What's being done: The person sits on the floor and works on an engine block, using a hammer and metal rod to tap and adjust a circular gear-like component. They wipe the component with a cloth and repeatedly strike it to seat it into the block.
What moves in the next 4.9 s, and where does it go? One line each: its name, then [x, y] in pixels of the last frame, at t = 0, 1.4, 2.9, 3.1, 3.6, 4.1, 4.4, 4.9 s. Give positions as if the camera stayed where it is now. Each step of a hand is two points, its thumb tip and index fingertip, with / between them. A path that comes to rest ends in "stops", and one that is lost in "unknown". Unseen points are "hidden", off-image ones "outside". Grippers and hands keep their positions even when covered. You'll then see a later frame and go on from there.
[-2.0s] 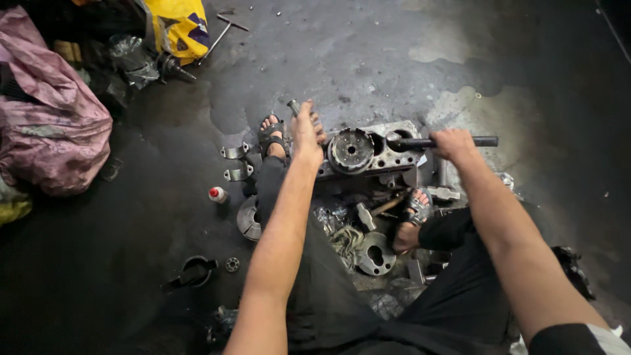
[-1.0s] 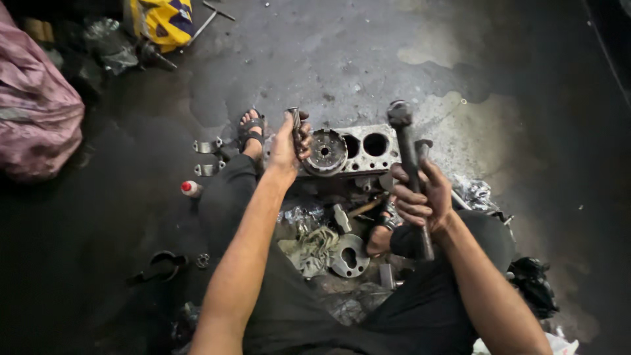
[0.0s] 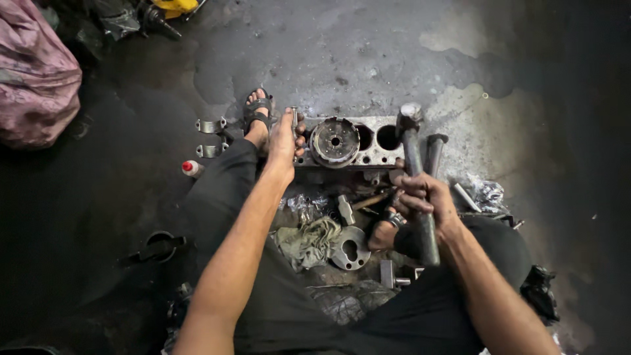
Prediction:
large hammer with dark metal handle: [414, 158] [456, 143] [458, 154] [454, 156] [449, 156] [444, 156] [443, 157] [396, 166]
short steel punch rod: [295, 126] [309, 134] [308, 139] [310, 139] [310, 138] [309, 137] [310, 137] [319, 143]
left hand: [289, 111]/[301, 119] [315, 140]/[318, 129] [311, 143]/[312, 136] [313, 143]/[314, 135] [315, 142]/[316, 135] [314, 142]/[316, 134] [314, 141]/[316, 134] [314, 149]/[318, 136]
right hand: [409, 177]/[404, 169] [432, 167]/[429, 171] [437, 180]/[432, 175] [433, 182]/[430, 176] [429, 185]/[426, 176] [425, 184]/[424, 177] [424, 183]/[422, 177] [388, 184]/[389, 180]

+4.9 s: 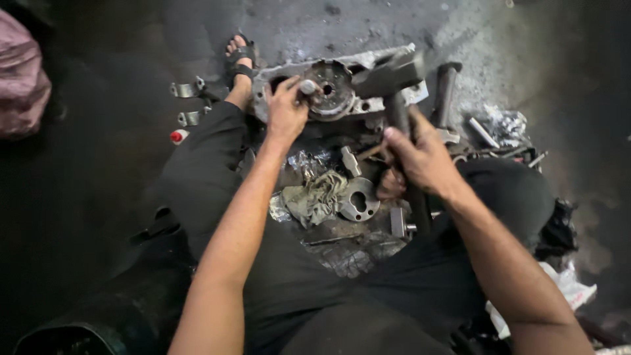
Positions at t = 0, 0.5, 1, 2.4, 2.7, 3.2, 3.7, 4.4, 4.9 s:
large hammer with dark metal handle: [396, 108] [540, 77] [350, 103] [373, 104] [369, 109] [364, 109] [362, 112] [471, 73] [335, 106]
short steel punch rod: [310, 90] [324, 86] [318, 81] [305, 79] [305, 80] [305, 80] [305, 80] [322, 84] hidden
left hand: [305, 98]/[308, 82] [318, 97]/[319, 80] [318, 92]/[320, 72] [303, 91]/[307, 75] [305, 92]/[307, 75] [306, 89]/[308, 75] [306, 90]/[307, 74] [314, 97]/[316, 78] [317, 97]/[319, 78]
right hand: [389, 131]/[390, 126] [514, 96]/[531, 47] [345, 121]/[353, 114] [365, 120]/[367, 127] [362, 123]/[364, 132] [358, 127]/[364, 140] [356, 129]/[359, 140] [416, 99]/[414, 92] [340, 127]/[354, 126]

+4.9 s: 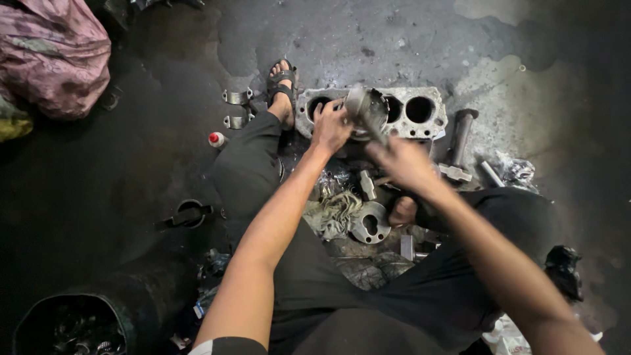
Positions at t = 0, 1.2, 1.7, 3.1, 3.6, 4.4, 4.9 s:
large hammer with dark metal handle: [373, 128] [418, 118] [427, 114] [402, 139] stops
short steel punch rod: hidden [342, 107] [355, 114] [346, 127] [333, 114] [350, 106] [339, 107]
left hand: [351, 122]/[356, 106] [341, 118]/[340, 99] [348, 126]/[352, 109] [350, 130]/[345, 124] [339, 116]/[332, 110] [350, 115]/[351, 100] [343, 114]/[341, 102]
right hand: [376, 146]/[386, 148] [411, 128]/[407, 142] [414, 134]/[409, 138] [391, 139]/[389, 150] stops

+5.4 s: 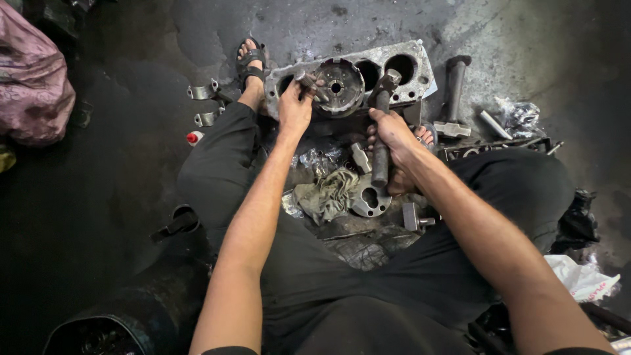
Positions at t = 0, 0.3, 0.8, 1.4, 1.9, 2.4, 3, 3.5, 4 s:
large hammer with dark metal handle: [383, 106] [383, 106] [549, 77] [362, 90] [419, 87] [401, 98] [394, 102] [435, 94] [401, 22]
short steel punch rod: [309, 84] [314, 83] [332, 83] [328, 87] [317, 78] [316, 82] [317, 83] [327, 84] [332, 82]
left hand: [315, 85]/[315, 79] [321, 90]/[318, 77] [327, 97]/[327, 78] [330, 94]/[328, 76] [318, 88]/[316, 71] [317, 94]/[320, 78] [322, 92]/[321, 78] [321, 97]/[321, 78] [325, 93]/[327, 74]
right hand: [370, 109]/[374, 115] [373, 111]/[375, 118] [510, 33]/[496, 21] [357, 111]/[360, 115] [394, 108]/[401, 105] [381, 120]/[389, 115] [377, 124]/[382, 119] [401, 108]/[400, 110] [379, 85]/[402, 77]

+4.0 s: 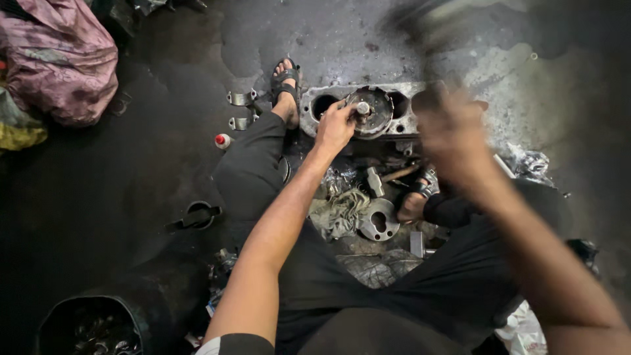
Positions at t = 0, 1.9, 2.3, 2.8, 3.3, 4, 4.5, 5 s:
large hammer with dark metal handle: [439, 64] [396, 121] [427, 122] [428, 134] [443, 115] [436, 143] [418, 141] [420, 142]
short steel punch rod: [362, 108] [360, 114] [344, 101] [346, 107] [356, 116] [319, 95] [337, 131] [347, 109]
left hand: [353, 117]/[358, 101] [348, 123]/[355, 106] [343, 113]/[347, 97] [340, 119]/[348, 106] [347, 126]/[353, 109] [333, 97]/[328, 95] [341, 117]/[343, 121] [356, 111]/[338, 108]
right hand: [413, 115]/[432, 110] [401, 143]/[403, 143] [417, 132]/[417, 146] [421, 135]/[421, 145] [421, 134]/[415, 136] [430, 126]/[427, 137] [412, 132]/[410, 144] [414, 132]/[413, 141]

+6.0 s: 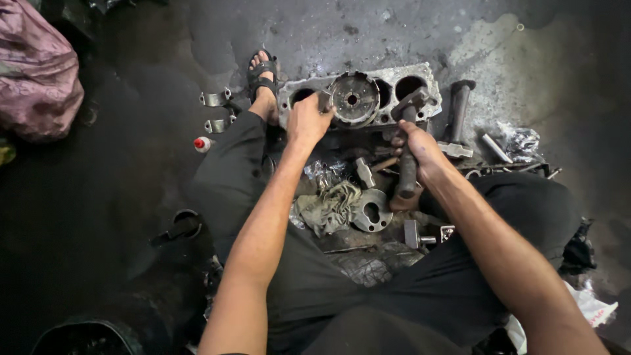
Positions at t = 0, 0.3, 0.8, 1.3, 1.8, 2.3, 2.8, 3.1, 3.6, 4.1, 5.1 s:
large hammer with dark metal handle: [409, 123] [406, 123] [403, 121] [403, 122] [402, 122] [402, 122] [422, 90] [405, 97] [381, 108] [420, 115] [413, 122]
short steel punch rod: [323, 102] [319, 101] [330, 83] [326, 95] [324, 95] [327, 95] [344, 97] [350, 95] [349, 99] [333, 88] [346, 105]
left hand: [334, 107]/[322, 102] [334, 108]/[322, 105] [334, 93]/[332, 80] [330, 103]/[333, 90] [328, 104]/[330, 91] [332, 104]/[334, 89] [337, 105]/[344, 88] [341, 103]/[349, 87] [342, 102]/[348, 89] [334, 97]/[337, 82] [338, 111]/[348, 95]
right hand: [401, 122]/[399, 130] [398, 122]/[392, 132] [396, 122]/[391, 133] [395, 123]/[389, 136] [395, 123]/[388, 135] [394, 125]/[389, 134] [411, 106]/[410, 116] [606, 29]/[591, 16] [373, 127]/[375, 135] [401, 123]/[404, 124] [400, 129]/[400, 132]

